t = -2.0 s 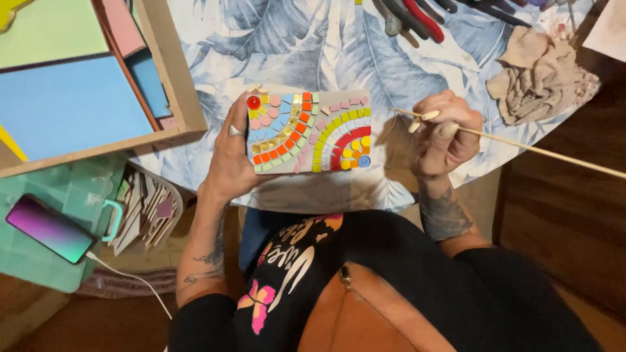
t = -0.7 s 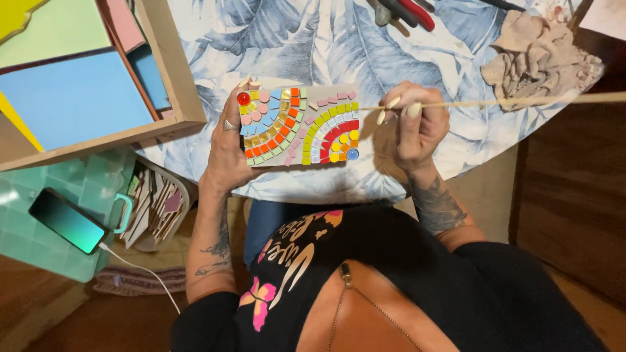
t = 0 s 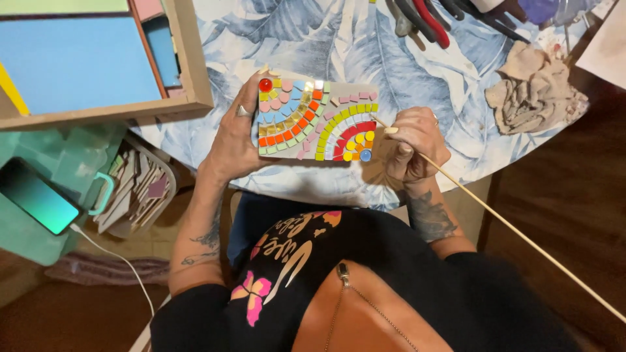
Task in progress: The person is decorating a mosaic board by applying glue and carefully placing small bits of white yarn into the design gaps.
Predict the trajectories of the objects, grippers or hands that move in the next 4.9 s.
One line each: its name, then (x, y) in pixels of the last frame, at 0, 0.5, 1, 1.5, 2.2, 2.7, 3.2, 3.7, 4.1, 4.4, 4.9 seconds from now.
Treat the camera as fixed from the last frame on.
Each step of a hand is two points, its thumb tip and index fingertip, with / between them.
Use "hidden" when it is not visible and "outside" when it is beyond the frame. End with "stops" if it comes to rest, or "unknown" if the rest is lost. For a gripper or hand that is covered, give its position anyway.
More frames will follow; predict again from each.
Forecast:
long wooden skewer: (499, 217) (491, 223) (475, 229) (478, 229) (464, 234) (480, 217) (479, 219) (492, 215) (496, 185) (498, 185) (502, 163)
right hand: (405, 152)/(389, 135) (400, 149)/(386, 134) (395, 150)/(382, 133) (393, 148)/(381, 131) (391, 148)/(379, 132) (397, 135)/(381, 120) (395, 135)/(382, 119) (402, 138)/(387, 120) (411, 131)/(395, 117) (412, 129)/(393, 116) (437, 131)/(414, 118)

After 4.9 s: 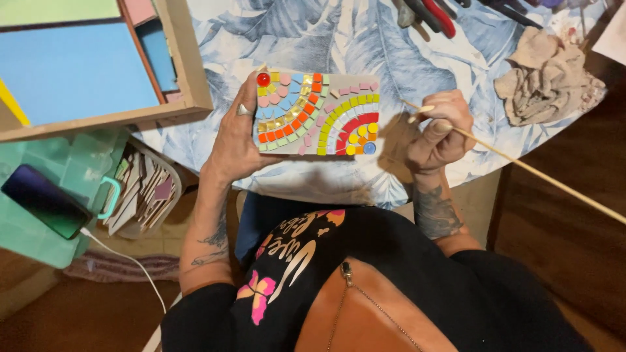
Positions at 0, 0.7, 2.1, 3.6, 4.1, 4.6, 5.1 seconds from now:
long wooden skewer: (515, 161) (415, 49) (382, 97) stops
left hand: (299, 156)/(257, 69) (302, 153)/(251, 75) (283, 171)/(307, 158) (289, 170)/(310, 163) (289, 166)/(309, 160) (294, 164)/(312, 161) (312, 177)/(322, 181)
right hand: (445, 128)/(421, 114) (415, 80)/(421, 100) (298, 154)/(320, 144) (305, 143)/(323, 139) (308, 145)/(322, 151) (337, 167)/(332, 168) (343, 105)/(349, 77)

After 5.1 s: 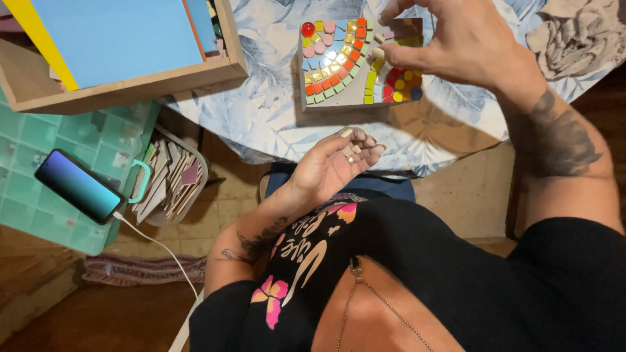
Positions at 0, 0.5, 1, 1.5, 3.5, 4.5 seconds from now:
small pink tile pieces: (399, 32) (397, 30) (397, 28) (399, 28) (411, 20) hidden
left hand: (350, 135)/(361, 139) (346, 137)/(356, 139) (345, 136)/(355, 138) (347, 135)/(356, 137) (350, 135)/(361, 137) (409, 127)/(409, 117)
right hand: (386, 50)/(393, 20) (380, 60)/(392, 21) (388, 44)/(400, 32) (383, 50)/(395, 20) (408, 26)/(409, 20) (417, 104)/(410, 92)

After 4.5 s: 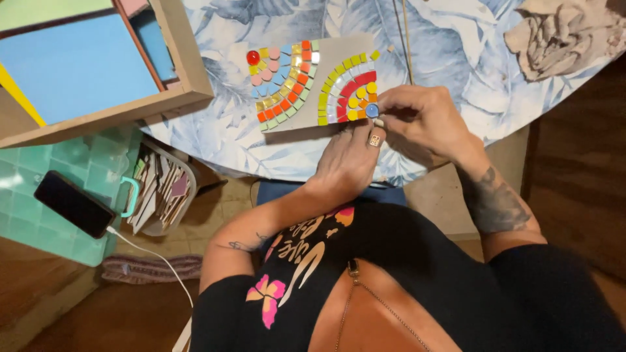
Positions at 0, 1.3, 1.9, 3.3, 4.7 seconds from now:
left hand: (377, 145)/(377, 134) (244, 149)/(233, 125) (241, 145)/(236, 120) (235, 142)/(231, 118) (235, 143)/(230, 118)
right hand: (384, 121)/(375, 111) (378, 84)/(375, 36) (379, 91)/(375, 41) (370, 63)/(378, 44) (371, 60)/(377, 46)

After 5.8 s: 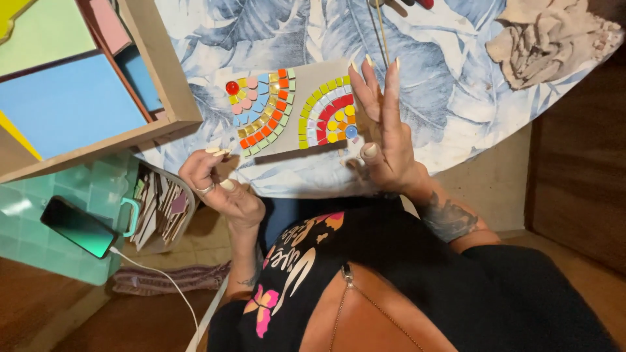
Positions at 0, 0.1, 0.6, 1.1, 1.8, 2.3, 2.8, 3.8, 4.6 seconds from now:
long wooden skewer: (382, 34) (382, 34) (382, 34) (382, 24) (435, 104) (433, 114) (433, 130) (428, 135) (436, 127)
left hand: (223, 182)/(218, 155) (224, 182)/(219, 156) (221, 185)/(218, 157) (233, 202)/(217, 159) (324, 201)/(306, 139) (321, 199)/(310, 133) (321, 198)/(306, 132) (319, 197)/(298, 137) (323, 196)/(308, 123)
right hand: (372, 145)/(396, 71) (370, 149)/(396, 71) (390, 88)/(405, 56) (390, 57)/(402, 63) (368, 116)/(358, 114) (363, 122)/(355, 121) (362, 129)/(351, 128) (352, 132)/(344, 131) (369, 123)/(358, 122)

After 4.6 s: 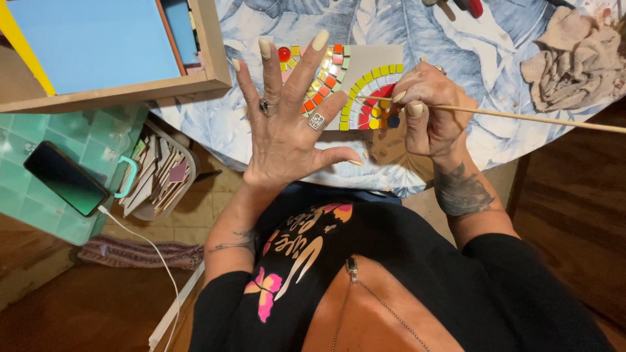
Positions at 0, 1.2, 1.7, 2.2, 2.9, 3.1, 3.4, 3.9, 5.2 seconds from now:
long wooden skewer: (494, 113) (525, 63) (524, 57) (511, 83) (501, 150) (501, 152) (501, 135) (502, 137) (517, 92)
left hand: (360, 169)/(349, 95) (275, 185)/(242, 115) (271, 163)/(242, 94) (271, 159)/(246, 94) (269, 155)/(251, 90) stops
right hand: (419, 102)/(406, 100) (521, 58)/(501, 60) (475, 54)/(444, 57) (444, 79)/(417, 79) (415, 114)/(399, 102) (412, 114)/(399, 102) (422, 105)/(403, 94) (425, 107)/(403, 94) (472, 85)/(440, 77)

